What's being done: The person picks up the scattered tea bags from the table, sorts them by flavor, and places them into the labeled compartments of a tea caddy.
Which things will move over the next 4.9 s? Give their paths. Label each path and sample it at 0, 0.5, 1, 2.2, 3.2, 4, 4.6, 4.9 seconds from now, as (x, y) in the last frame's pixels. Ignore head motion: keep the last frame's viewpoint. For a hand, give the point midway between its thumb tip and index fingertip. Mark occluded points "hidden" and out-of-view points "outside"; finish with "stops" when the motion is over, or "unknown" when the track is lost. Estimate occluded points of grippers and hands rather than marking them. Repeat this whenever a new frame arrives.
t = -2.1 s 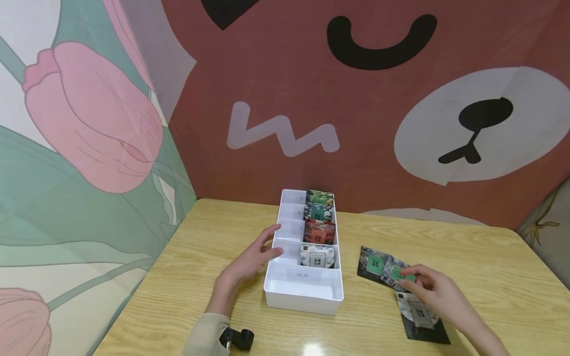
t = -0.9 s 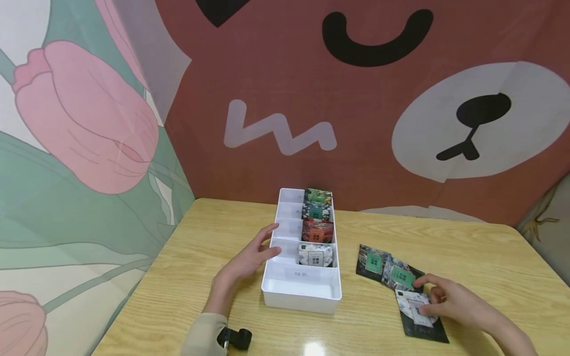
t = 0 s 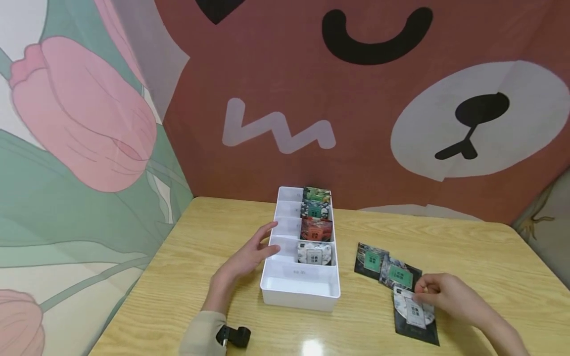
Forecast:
white and black tea bag: (415, 315) (407, 303) (398, 293) (367, 247) (330, 234) (315, 246) (315, 258) (315, 258)
right hand: (418, 299) (410, 287) (405, 275) (384, 240) (345, 224) (323, 234) (331, 237) (341, 235)

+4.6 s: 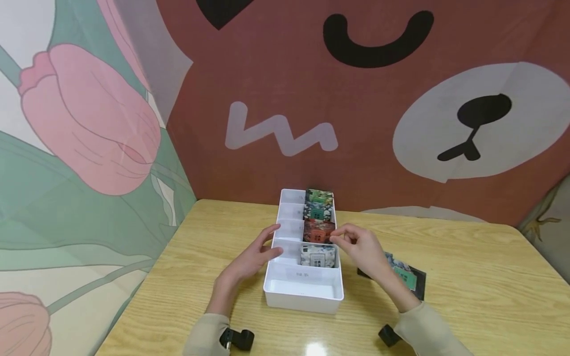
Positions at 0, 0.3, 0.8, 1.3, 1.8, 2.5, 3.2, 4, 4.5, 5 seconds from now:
green and black tea bag: (364, 271) (364, 271) (364, 271) (364, 271) (364, 271) (373, 263) (371, 263) (368, 252) (365, 243) (359, 241)
right hand: (333, 238) (344, 236) (359, 237) (371, 241) (378, 245) (381, 256) (382, 257) (381, 240) (380, 236) (374, 233)

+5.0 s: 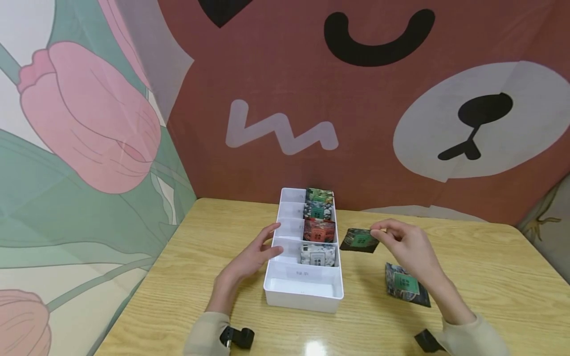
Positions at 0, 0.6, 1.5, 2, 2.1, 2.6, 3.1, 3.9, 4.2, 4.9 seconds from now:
green and black tea bag: (360, 240) (345, 244) (321, 260) (318, 269) (319, 273) stops
right hand: (374, 232) (359, 234) (334, 250) (327, 260) (327, 263) (337, 260) (364, 257) (393, 264) (402, 266) (413, 274)

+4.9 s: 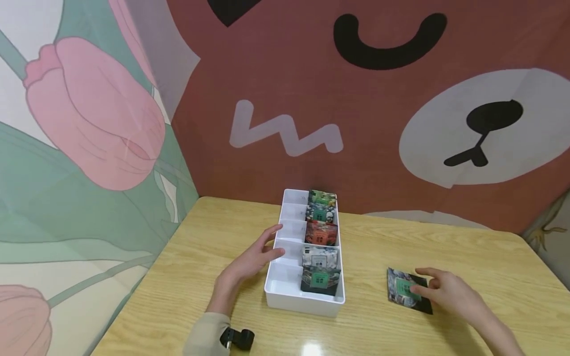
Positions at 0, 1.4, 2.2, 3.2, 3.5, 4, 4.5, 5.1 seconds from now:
green and black tea bag: (408, 290) (411, 290) (396, 275) (358, 247) (344, 246) (317, 261) (323, 267) (318, 288)
right hand: (415, 279) (417, 283) (411, 265) (381, 248) (368, 250) (341, 266) (343, 275) (340, 273)

